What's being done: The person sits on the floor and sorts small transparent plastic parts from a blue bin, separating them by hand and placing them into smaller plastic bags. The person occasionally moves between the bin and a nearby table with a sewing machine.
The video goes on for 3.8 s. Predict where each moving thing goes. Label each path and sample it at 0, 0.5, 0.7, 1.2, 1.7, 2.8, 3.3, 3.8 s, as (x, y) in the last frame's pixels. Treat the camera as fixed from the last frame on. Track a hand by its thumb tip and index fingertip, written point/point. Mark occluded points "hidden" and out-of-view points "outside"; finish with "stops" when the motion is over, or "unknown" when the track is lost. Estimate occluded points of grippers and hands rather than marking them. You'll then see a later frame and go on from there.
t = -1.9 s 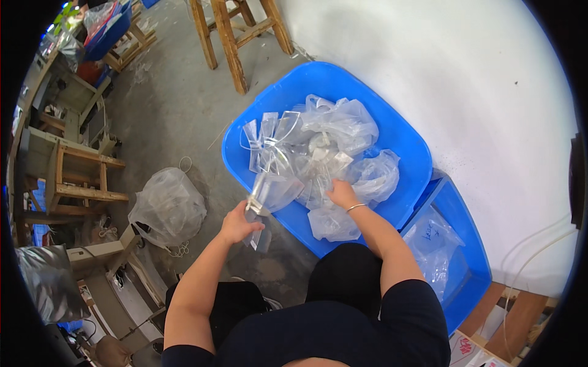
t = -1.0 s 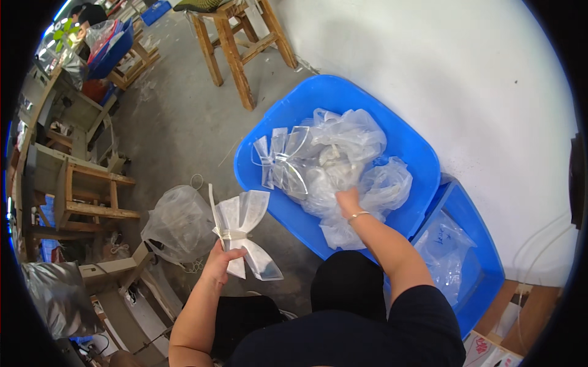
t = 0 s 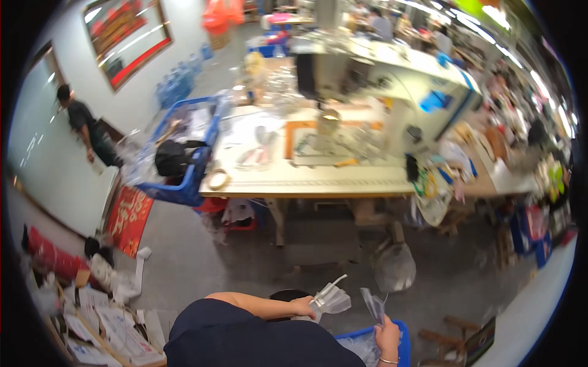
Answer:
bundle of clear plastic strips with cream band: (328, 299) (232, 253) (227, 238) (235, 252) (289, 285) (381, 307) (357, 273) (363, 252)
small bunch of clear plastic pieces: (374, 305) (211, 120) (195, 98) hidden hidden hidden hidden hidden
large translucent plastic bag: (317, 363) (317, 363) (317, 363) (317, 363) (317, 363) (346, 336) (346, 310) (340, 287)
left hand: (317, 319)/(315, 302) (232, 274)/(227, 264) (222, 258)/(219, 249) (223, 262)/(228, 248) (279, 286)/(285, 283) (371, 301)/(381, 314) (351, 267)/(357, 267) (357, 252)/(365, 249)
right hand: (377, 328)/(384, 315) (228, 140)/(221, 126) (202, 124)/(198, 114) (227, 198)/(225, 186) (220, 332)/(220, 333) (342, 354)/(352, 353) (327, 307)/(336, 308) (335, 309)/(336, 306)

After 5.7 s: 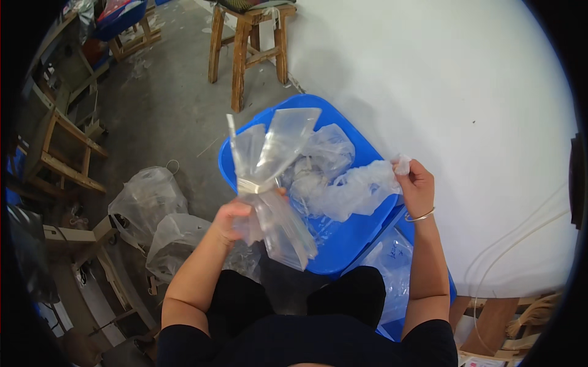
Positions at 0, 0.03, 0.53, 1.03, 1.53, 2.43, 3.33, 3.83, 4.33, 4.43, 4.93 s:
bundle of clear plastic strips with cream band: (264, 184) (266, 186) (294, 170) (282, 168) (268, 165) (298, 206) (314, 217) (323, 224) (334, 215) (343, 217) hidden
translucent plastic bag with handles: (356, 189) (356, 186) (359, 156) (329, 146) (338, 176) (313, 202) (321, 214) (319, 222) (344, 218) (351, 218) (324, 204)
left hand: (247, 207)/(273, 182) (251, 208)/(281, 182) (271, 191)/(303, 178) (268, 186)/(290, 173) (265, 173)/(273, 170) (286, 216)/(297, 207) (318, 220)/(309, 218) (302, 194)/(299, 182) (315, 209)/(314, 211) (317, 241)/(320, 240) (281, 168)/(275, 154)
right hand: (397, 170)/(390, 166) (395, 167)/(387, 163) (378, 162)/(373, 144) (331, 170)/(324, 173) (386, 179)/(373, 173) (332, 218)/(334, 218) (361, 220)/(357, 216) (360, 228)/(361, 223) (413, 202)/(410, 196) (418, 197)/(414, 192) (374, 212)/(380, 198)

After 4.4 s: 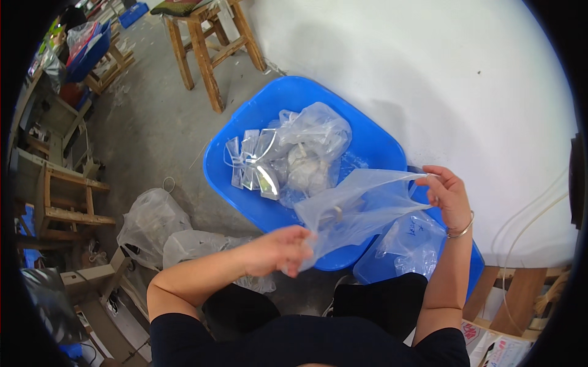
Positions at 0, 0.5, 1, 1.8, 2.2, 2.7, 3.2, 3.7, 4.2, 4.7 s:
translucent plastic bag with handles: (354, 208) (326, 192) (331, 197) (331, 197) (331, 197) (331, 197) (342, 200) (319, 212) (332, 202) (323, 201)
tied bunch of white-edged clear strips: (244, 160) (244, 160) (232, 157) (220, 169) (269, 156) (303, 157) (384, 140) (333, 226) (337, 200) (329, 202)
left hand: (310, 248)/(317, 242) (275, 162)/(264, 149) (213, 148)/(208, 141) (186, 168)/(193, 160) (240, 157)/(248, 144) (318, 154)/(314, 136) (329, 210)/(337, 191) (283, 247)/(282, 245) (303, 248)/(301, 248) (317, 253)/(317, 251)
right hand: (426, 176)/(421, 169) (380, 196)/(384, 179) (263, 180)/(266, 174) (243, 177)/(245, 169) (299, 165)/(303, 153) (338, 187)/(353, 147) (381, 153)/(381, 136) (338, 228)/(328, 228) (346, 190)/(357, 190) (340, 210)/(345, 211)

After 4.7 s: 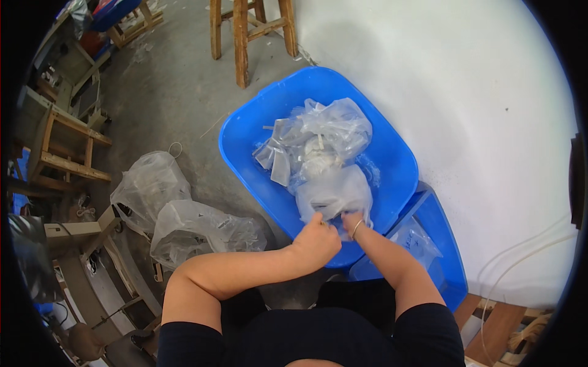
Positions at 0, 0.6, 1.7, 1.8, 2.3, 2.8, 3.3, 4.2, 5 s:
translucent plastic bag with handles: (334, 197) (336, 208) (343, 230) stops
tied stack of long clear plastic strips: (277, 153) (286, 150) (265, 187) (274, 187) (284, 195) (304, 219) (306, 228) stops
left hand: (322, 248)/(322, 245) (288, 153)/(273, 146) (260, 183)/(275, 176) (272, 178)/(285, 171) (292, 189)/(299, 174) (305, 207)/(304, 187) (307, 216)/(308, 193) (306, 217)/(309, 195) (308, 218)/(309, 198)
right hand: (345, 210)/(349, 211) (352, 213)/(353, 201) (278, 212)/(283, 170) (284, 205)/(290, 165) (333, 183)/(332, 169) (339, 173)/(343, 153) (342, 175)/(342, 157) (338, 184)/(346, 154) (354, 168)/(351, 158)

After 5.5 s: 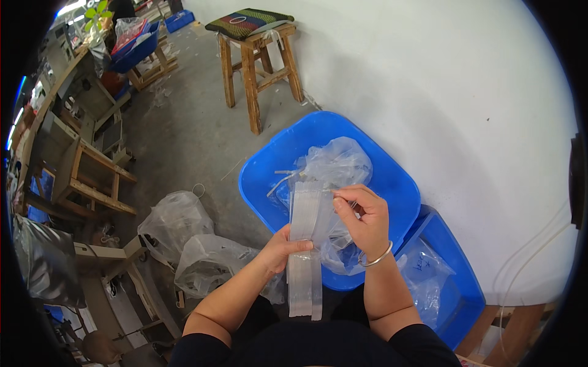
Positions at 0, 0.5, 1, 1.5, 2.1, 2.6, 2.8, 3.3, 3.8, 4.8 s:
tied stack of long clear plastic strips: (306, 249) (306, 249) (305, 250) (306, 251) (306, 251) (306, 251) (308, 251) (308, 250) (306, 249) (298, 236)
left hand: (313, 243)/(313, 225) (312, 243)/(314, 228) (311, 243)/(316, 229) (312, 244)/(317, 231) (313, 245)/(316, 231) (313, 244)/(316, 231) (313, 245)/(317, 232) (312, 243)/(314, 230) (311, 243)/(314, 230) (305, 233)/(289, 216)
right hand: (337, 202)/(334, 193) (336, 201)/(335, 192) (340, 198)/(333, 188) (337, 197)/(333, 189) (336, 197)/(332, 188) (339, 197)/(340, 194) (341, 199)/(340, 195) (327, 203)/(334, 196) (331, 202)/(333, 198) (325, 208)/(336, 180)

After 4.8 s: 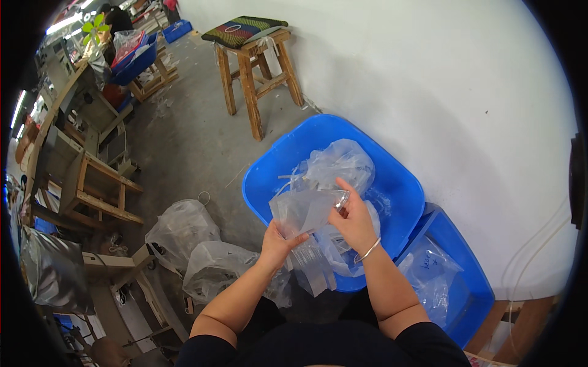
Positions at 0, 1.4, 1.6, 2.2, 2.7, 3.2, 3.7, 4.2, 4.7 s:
tied stack of long clear plastic strips: (301, 239) (290, 210) (292, 216) (321, 249) (283, 236) (260, 323) hidden hidden hidden
few loose clear plastic strips: hidden (369, 181) (367, 174) (388, 160) (419, 122) (303, 213) hidden hidden hidden
left hand: (308, 235)/(293, 219) (297, 198)/(289, 189) (303, 204)/(302, 201) (325, 229)/(349, 234) (282, 222)/(290, 221) (261, 314)/(291, 306) unknown
right hand: (326, 210)/(336, 182) (364, 179)/(362, 173) (370, 176)/(366, 170) (386, 166)/(387, 155) (416, 128)/(421, 117) (298, 205)/(296, 222) unknown

